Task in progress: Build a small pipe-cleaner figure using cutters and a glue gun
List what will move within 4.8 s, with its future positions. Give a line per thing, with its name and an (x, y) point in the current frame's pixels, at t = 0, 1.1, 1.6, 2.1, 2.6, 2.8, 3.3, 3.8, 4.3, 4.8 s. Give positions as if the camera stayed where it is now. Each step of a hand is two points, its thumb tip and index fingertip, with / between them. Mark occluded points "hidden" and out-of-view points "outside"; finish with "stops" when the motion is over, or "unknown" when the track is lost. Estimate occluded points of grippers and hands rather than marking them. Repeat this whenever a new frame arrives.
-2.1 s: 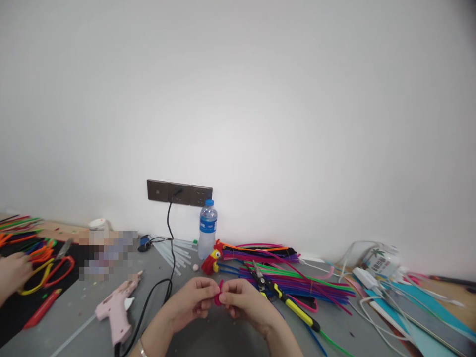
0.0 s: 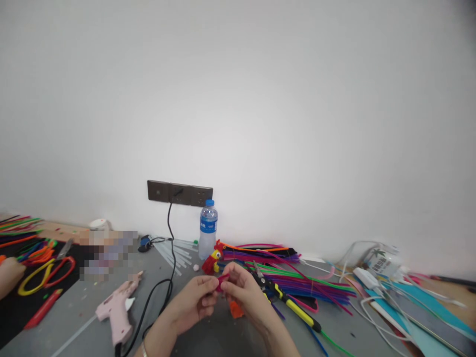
small magenta pipe-cleaner coil: (222, 283) (220, 276) (215, 271) (218, 279) (220, 281) (222, 282) (221, 284) (218, 280) (214, 276) (216, 276)
left hand: (220, 280)/(216, 290) (218, 278)/(219, 284) (212, 265)/(210, 276) (216, 269)/(215, 281) (219, 271)/(216, 288) (220, 273)/(216, 285) (221, 277)/(218, 292) (216, 276)/(216, 283) (215, 272)/(208, 282) (212, 266)/(203, 285)
right hand: (220, 284)/(224, 278) (226, 270)/(231, 277) (216, 275)/(223, 282) (217, 284)/(224, 283) (220, 285)/(225, 285) (221, 287)/(226, 286) (221, 290)/(227, 289) (217, 283)/(223, 285) (218, 281)/(220, 289) (217, 277)/(218, 273)

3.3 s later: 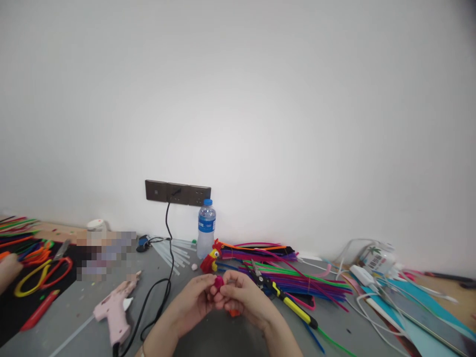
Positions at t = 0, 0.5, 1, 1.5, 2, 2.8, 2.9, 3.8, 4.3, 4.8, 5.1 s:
small magenta pipe-cleaner coil: (219, 283) (215, 278) (212, 275) (213, 274) (215, 280) (219, 298) (218, 296) (216, 275) (218, 279) (217, 277) (217, 273)
left hand: (219, 275)/(216, 290) (214, 274)/(213, 282) (213, 270)/(206, 281) (210, 265)/(201, 284) (213, 267)/(205, 285) (220, 302)/(216, 304) (218, 303)/(215, 303) (214, 273)/(211, 282) (216, 275)/(214, 284) (216, 270)/(214, 280) (215, 271)/(213, 279)
right hand: (219, 289)/(224, 287) (214, 282)/(221, 284) (216, 279)/(217, 287) (215, 275)/(216, 272) (218, 281)/(221, 283) (223, 301)/(222, 299) (222, 299)/(220, 299) (213, 283)/(213, 269) (214, 284)/(215, 278) (213, 283)/(214, 271) (214, 279)/(215, 274)

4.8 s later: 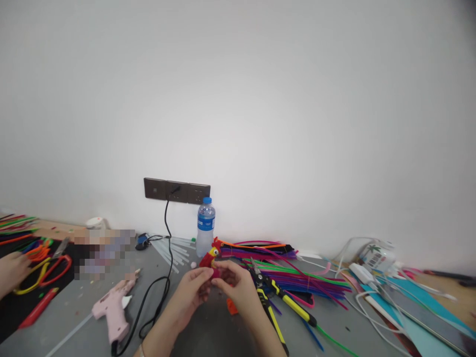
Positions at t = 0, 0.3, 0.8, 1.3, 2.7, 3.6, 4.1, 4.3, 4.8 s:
left hand: (215, 268)/(213, 278) (213, 269)/(212, 277) (213, 269)/(212, 277) (212, 267)/(207, 285) (211, 264)/(205, 284) (217, 271)/(213, 270) (209, 269)/(210, 276) stops
right hand: (212, 281)/(213, 269) (213, 277)/(214, 272) (212, 272)/(213, 271) (214, 271)/(212, 268) (212, 275)/(212, 265) (217, 270)/(213, 268) (211, 272)/(210, 268) (211, 270)/(210, 267) (218, 268)/(216, 258)

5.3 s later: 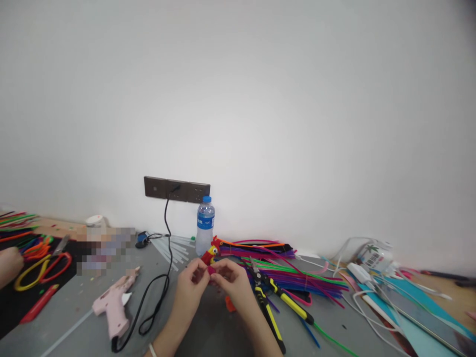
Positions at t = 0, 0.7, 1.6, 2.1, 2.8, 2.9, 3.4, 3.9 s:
left hand: (208, 271)/(207, 279) (212, 270)/(210, 279) (211, 268)/(213, 273) (212, 272)/(218, 263) (212, 273)/(216, 267) (212, 274)/(216, 266) (212, 272)/(216, 265) (212, 269)/(214, 269)
right hand: (209, 276)/(211, 270) (211, 276)/(214, 271) (214, 272)/(214, 268) (217, 268)/(216, 266) stops

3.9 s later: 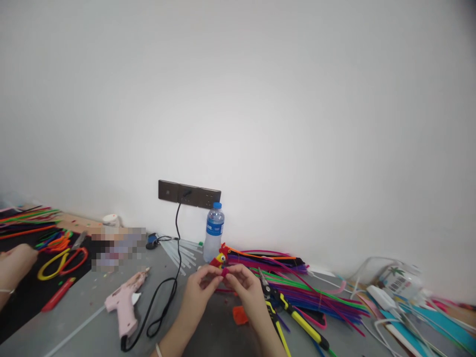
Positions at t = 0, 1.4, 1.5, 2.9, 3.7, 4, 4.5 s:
small magenta pipe-cleaner coil: (225, 272) (225, 279) (225, 280) (224, 275) (223, 277) (221, 280) (228, 282)
left hand: (221, 276)/(223, 277) (223, 273)/(222, 288) (222, 274)/(221, 287) (224, 275)/(223, 280) (221, 273)/(222, 269) (224, 277)/(217, 274) (223, 274)/(215, 280)
right hand: (227, 276)/(227, 274) (229, 276)/(229, 283) (227, 279)/(228, 283) (226, 277)/(229, 283) (223, 282)/(222, 269) (222, 285)/(218, 275) (231, 290)/(225, 281)

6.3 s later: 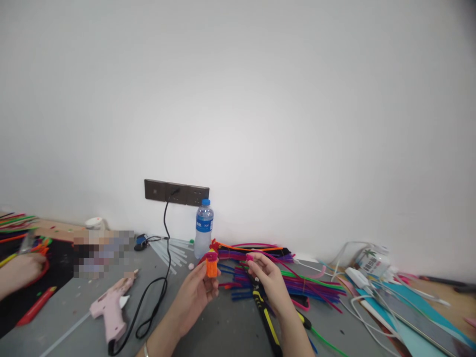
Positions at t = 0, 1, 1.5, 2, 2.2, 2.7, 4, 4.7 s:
small magenta pipe-cleaner coil: (249, 258) (229, 268) (229, 269) (226, 270) (225, 266) (228, 269) (225, 269) (239, 260)
orange and magenta pipe-cleaner body piece: (212, 265) (219, 275) (222, 281) (220, 279) (220, 278) (222, 280) (220, 279) (209, 304)
left hand: (208, 265)/(213, 268) (225, 286)/(217, 277) (223, 287)/(215, 284) (223, 281)/(219, 281) (220, 277)/(218, 278) (222, 281)/(220, 280) (220, 278)/(218, 278) (206, 272)/(210, 269)
right hand: (249, 260)/(248, 258) (227, 270)/(228, 269) (227, 269)/(229, 272) (226, 267)/(233, 275) (235, 262)/(231, 264) (230, 268)/(229, 271) (228, 270)/(227, 269) (239, 260)/(241, 257)

